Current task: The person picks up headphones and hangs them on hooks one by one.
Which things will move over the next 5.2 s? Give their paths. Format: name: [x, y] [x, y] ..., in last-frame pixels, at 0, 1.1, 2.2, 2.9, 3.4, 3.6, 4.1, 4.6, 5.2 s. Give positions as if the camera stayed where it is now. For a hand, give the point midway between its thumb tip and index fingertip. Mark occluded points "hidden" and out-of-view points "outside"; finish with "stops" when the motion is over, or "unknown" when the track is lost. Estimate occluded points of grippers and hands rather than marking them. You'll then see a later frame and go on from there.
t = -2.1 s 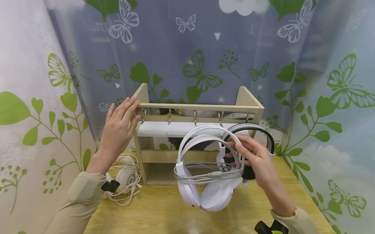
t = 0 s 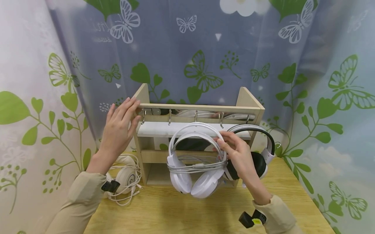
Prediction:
right hand: [216, 135] [214, 137] [213, 138] [214, 138] [216, 140] [216, 141] [226, 139] [243, 129] [252, 115]

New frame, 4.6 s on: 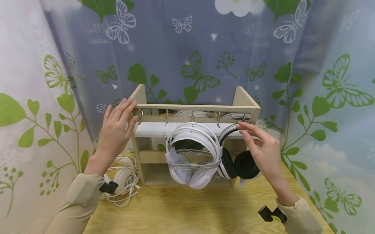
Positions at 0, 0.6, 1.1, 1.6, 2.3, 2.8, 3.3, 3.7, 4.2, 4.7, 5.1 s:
right hand: [238, 128] [247, 114] [244, 110] [241, 113] unknown

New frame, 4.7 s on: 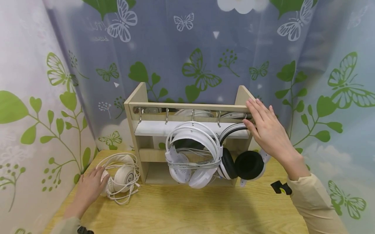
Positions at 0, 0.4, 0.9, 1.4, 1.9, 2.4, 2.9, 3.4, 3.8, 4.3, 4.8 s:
cream headphones with cream cable: [117, 177] [117, 177] [118, 178] [116, 180] [116, 184] stops
left hand: [112, 168] [112, 168] [112, 170] [111, 174] [111, 178] [109, 177] [95, 169] [93, 173] [95, 177] [93, 176] [93, 170]

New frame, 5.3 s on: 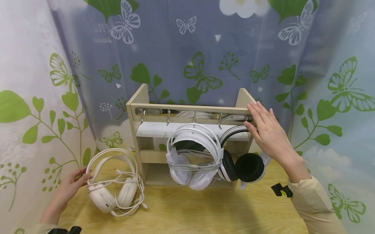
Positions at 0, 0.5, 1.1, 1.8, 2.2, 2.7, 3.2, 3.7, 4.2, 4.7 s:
cream headphones with cream cable: [115, 183] [116, 183] [116, 184] [114, 185] [112, 184] [110, 181] [112, 180] [117, 178] [122, 173] [125, 168]
left hand: [95, 167] [95, 166] [96, 164] [95, 166] [93, 164] [90, 162] [91, 160] [97, 156] [101, 151] [104, 144]

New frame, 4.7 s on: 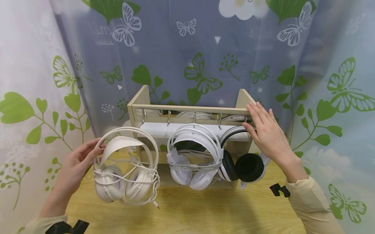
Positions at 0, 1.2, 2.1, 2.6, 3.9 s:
cream headphones with cream cable: [126, 168] [134, 158] [138, 156] stops
left hand: [105, 144] [116, 135] [119, 136] stops

